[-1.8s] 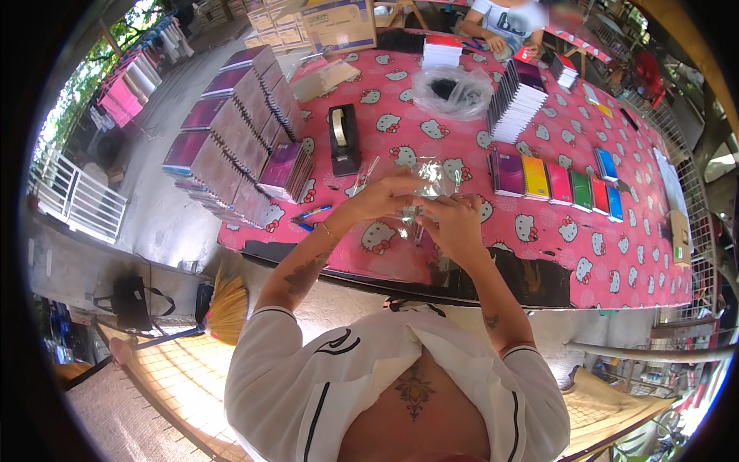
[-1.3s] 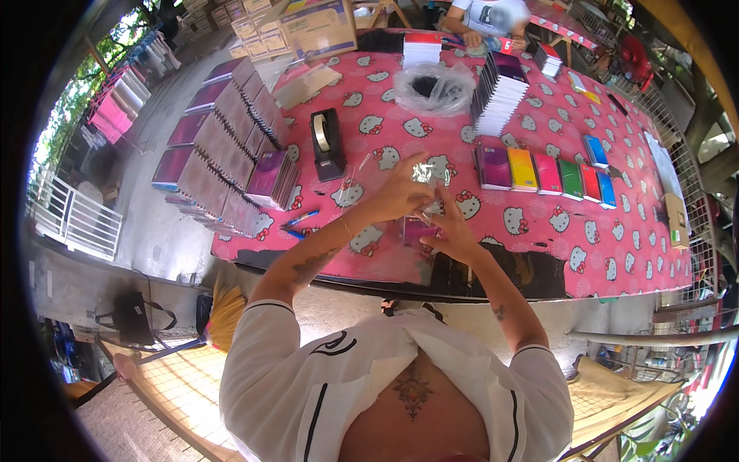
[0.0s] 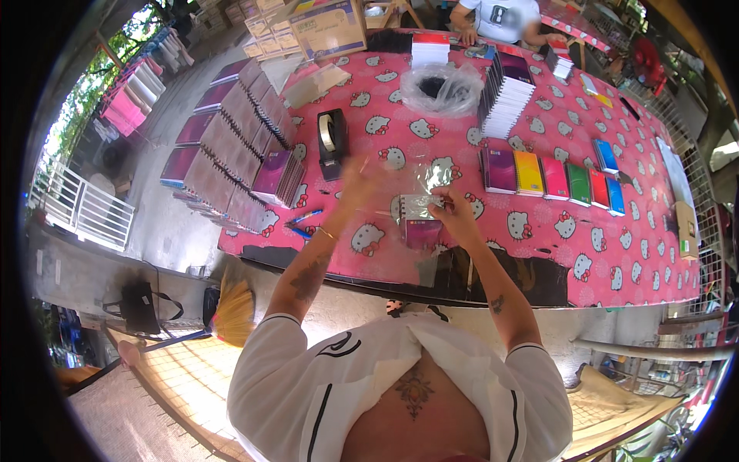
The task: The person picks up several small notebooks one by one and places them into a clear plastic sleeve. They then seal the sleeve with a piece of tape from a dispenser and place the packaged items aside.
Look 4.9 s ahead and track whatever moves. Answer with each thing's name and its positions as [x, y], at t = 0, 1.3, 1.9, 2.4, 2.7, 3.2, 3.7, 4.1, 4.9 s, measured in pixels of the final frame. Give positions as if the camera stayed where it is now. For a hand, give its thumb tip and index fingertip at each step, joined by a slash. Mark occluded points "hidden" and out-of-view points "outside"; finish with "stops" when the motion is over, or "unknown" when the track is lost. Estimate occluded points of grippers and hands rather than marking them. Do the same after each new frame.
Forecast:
plastic-wrapped pack of notebooks with purple cover: [420, 222] [430, 222] [419, 215] [344, 182] [284, 149] [286, 161] stops
small blue notebook: [615, 196] [615, 196] [615, 196] [615, 196] [615, 196] [615, 196] [628, 206] [602, 266] [593, 281]
small green notebook: [578, 184] [578, 184] [578, 184] [578, 184] [578, 184] [578, 184] [587, 190] [595, 246] [587, 246]
small yellow notebook: [528, 173] [528, 173] [528, 173] [528, 173] [528, 173] [528, 173] [528, 173] [528, 173] [612, 259]
left hand: [394, 171]/[384, 155] [394, 182]/[392, 177] [401, 188]/[404, 181] [339, 177]/[327, 156] [305, 163]/[284, 144] [421, 172]/[408, 145] [584, 214]/[591, 201] [583, 266]/[592, 253] [573, 274]/[584, 262]
right hand: [441, 208]/[445, 194] [441, 207]/[448, 191] [421, 218]/[434, 185] [434, 226]/[434, 211] [437, 237]/[438, 223] [538, 251]/[550, 239] [614, 224]/[617, 211] [600, 253]/[597, 248] [601, 244]/[600, 231]

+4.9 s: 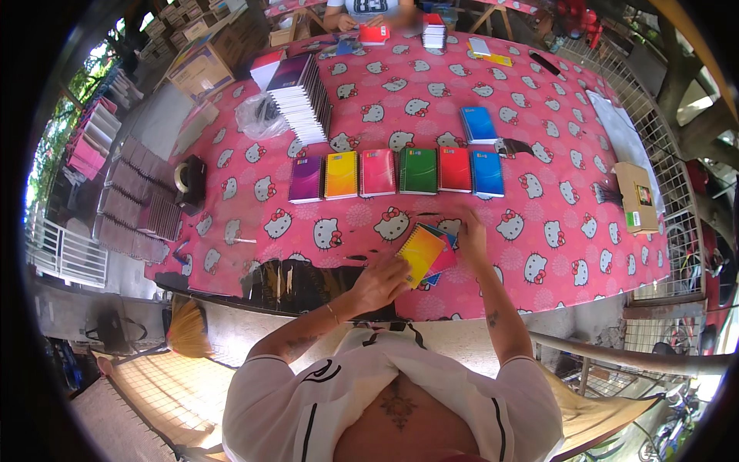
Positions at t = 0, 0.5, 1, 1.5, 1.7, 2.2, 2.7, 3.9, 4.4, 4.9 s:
small yellow notebook: [418, 255] [387, 271] [387, 271] [387, 271] [387, 271] [387, 271] hidden hidden hidden hidden
small red notebook: [454, 170] [434, 249] [429, 270] hidden hidden hidden hidden hidden hidden hidden
small green notebook: [418, 171] [422, 174] [393, 271] [393, 271] [393, 271] [393, 271] hidden hidden hidden hidden
small blue notebook: [486, 173] [486, 173] [446, 224] [424, 248] [425, 249] [438, 240] hidden hidden hidden hidden
small yellow notebook: [341, 174] [341, 174] [341, 174] [340, 173] [372, 208] [411, 255] [411, 255] hidden hidden hidden
small purple notebook: [306, 179] [306, 179] [306, 179] [306, 179] [306, 179] [303, 178] [387, 271] hidden hidden hidden
left hand: [399, 272]/[410, 257] [419, 199]/[421, 188] [373, 195]/[377, 177] [345, 189]/[346, 169] [369, 198]/[370, 179] [315, 176]/[296, 176] [389, 249]/[406, 231] [306, 287]/[304, 247] [311, 289]/[301, 242] [317, 288]/[307, 248]
right hand: [459, 225]/[450, 211] [429, 267]/[425, 253] [445, 241]/[445, 225] [407, 275]/[410, 260] [417, 272]/[421, 255] [432, 265]/[456, 249] [422, 237]/[428, 234] [315, 294]/[336, 253] [303, 289]/[327, 244] [299, 285]/[323, 249]

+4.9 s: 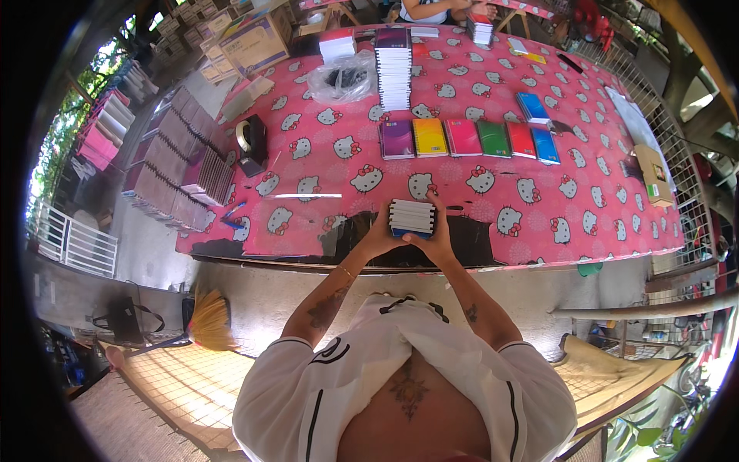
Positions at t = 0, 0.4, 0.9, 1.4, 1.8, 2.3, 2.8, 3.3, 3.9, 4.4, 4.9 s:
stack of small colored spiral notebooks: [411, 219] [420, 218] [313, 199] [309, 191] stops
clear plastic wrapping sheet: hidden hidden [308, 200] [308, 200] [308, 200] [301, 192] [297, 178] [307, 177] [305, 176] [302, 187] [303, 189]
left hand: [415, 240]/[401, 203] [421, 236]/[413, 187] [312, 195]/[298, 194] [303, 180]/[293, 196] [289, 178]/[291, 193] [280, 232]/[281, 226] [279, 174]/[279, 176] [319, 156]/[318, 155] [306, 163]/[307, 161] [301, 193]/[305, 185] [304, 197]/[309, 184]
right hand: [403, 235]/[427, 198] [405, 233]/[420, 204] [349, 213]/[358, 177] [343, 210]/[346, 183] [333, 191]/[337, 192] [326, 235]/[326, 229] [292, 221]/[291, 200] [294, 223]/[292, 199] [293, 219]/[291, 197] [299, 219]/[299, 198] [338, 182]/[344, 165]

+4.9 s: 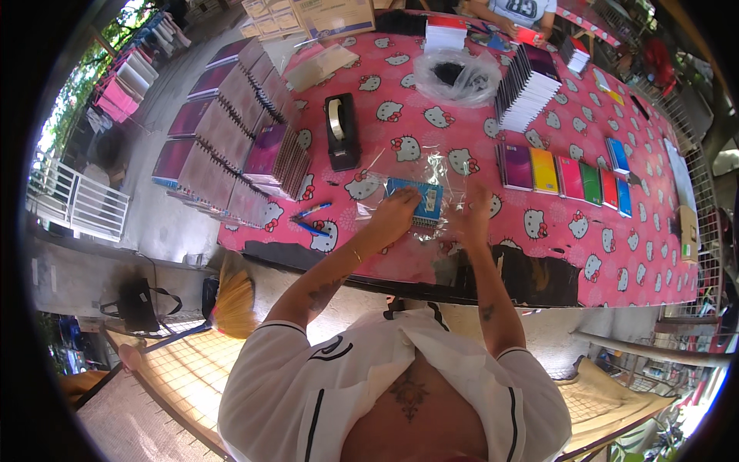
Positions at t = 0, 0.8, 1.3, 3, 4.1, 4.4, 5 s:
stack of small colored spiral notebooks: [415, 202] [413, 200] [413, 200] [455, 241] [416, 198] [415, 200] [412, 194]
clear plastic wrapping sheet: [415, 202] [412, 201] [413, 200] [458, 243] [417, 195] [416, 195] [413, 188]
left hand: [411, 209]/[419, 195] [340, 144]/[341, 145] [337, 161]/[330, 164] unknown
right hand: [456, 201]/[466, 185] [421, 225]/[425, 207] [422, 224]/[425, 207] unknown

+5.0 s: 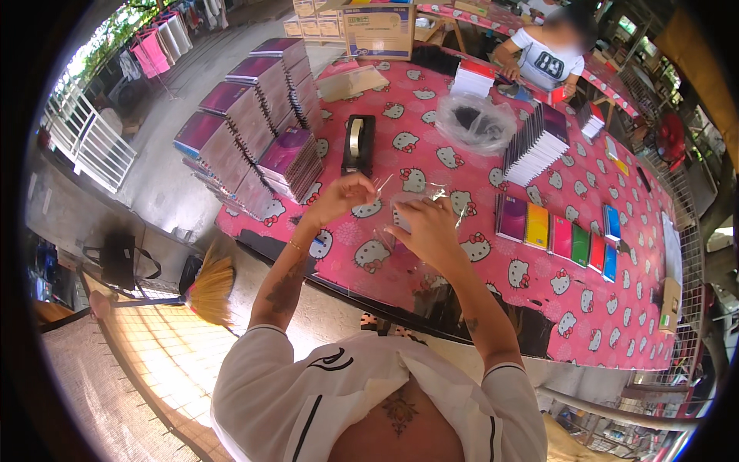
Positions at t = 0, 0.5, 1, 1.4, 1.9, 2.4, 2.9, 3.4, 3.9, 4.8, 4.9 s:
stack of small colored spiral notebooks: [409, 222] [413, 229] [407, 228] [410, 232] [406, 234] [404, 230] [408, 230] [399, 230] [417, 232] [418, 240] [421, 240]
clear plastic wrapping sheet: [411, 217] [416, 225] [409, 222] [410, 228] [409, 228] [405, 225] [409, 225] [400, 225] [419, 230] stops
left hand: [370, 197]/[375, 188] [406, 207]/[413, 205] [404, 209]/[405, 185] [402, 238]/[409, 218] [413, 212]/[409, 202] [343, 160]/[338, 159] [355, 180]/[350, 180] [407, 210]/[405, 212] [421, 241]/[412, 201] [349, 160]/[350, 160] [353, 170]/[355, 170]
right hand: [393, 230]/[397, 207] [429, 243]/[431, 216] [424, 210]/[423, 196] [420, 236]/[418, 218] [418, 224]/[424, 204] [417, 219]/[429, 206] [419, 220]/[431, 209] [412, 219]/[424, 205] [408, 254]/[399, 252] [410, 248]/[414, 230] [412, 246]/[416, 229]

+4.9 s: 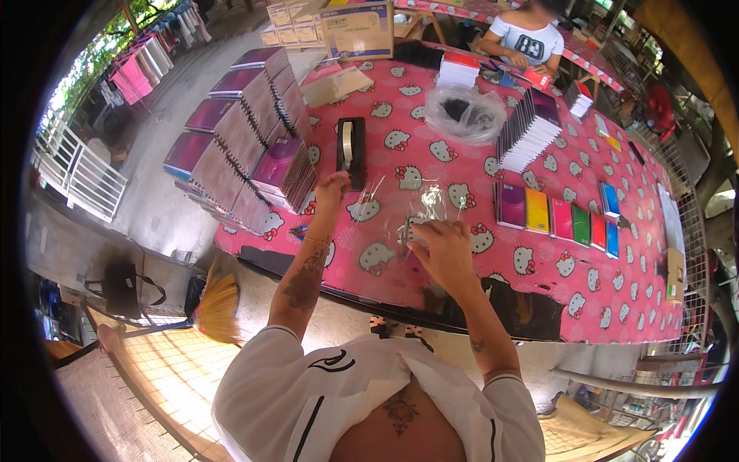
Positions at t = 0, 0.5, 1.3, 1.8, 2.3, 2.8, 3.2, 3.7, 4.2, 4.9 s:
left hand: [345, 173]/[347, 173] [401, 223]/[408, 213] [432, 217]/[430, 184] [422, 219]/[424, 208] [417, 251]/[427, 226] [421, 241]/[421, 221] [394, 203]/[392, 192] [340, 177]/[343, 177] [368, 192]/[366, 191] [432, 245]/[429, 212]
right hand: [414, 244]/[416, 227] [405, 244]/[411, 223] [428, 246]/[428, 232] [438, 220]/[441, 206] [426, 253]/[429, 225] [434, 235]/[440, 214] [433, 234]/[438, 218] [435, 233]/[439, 221] [431, 234]/[436, 220] [459, 233]/[443, 220]

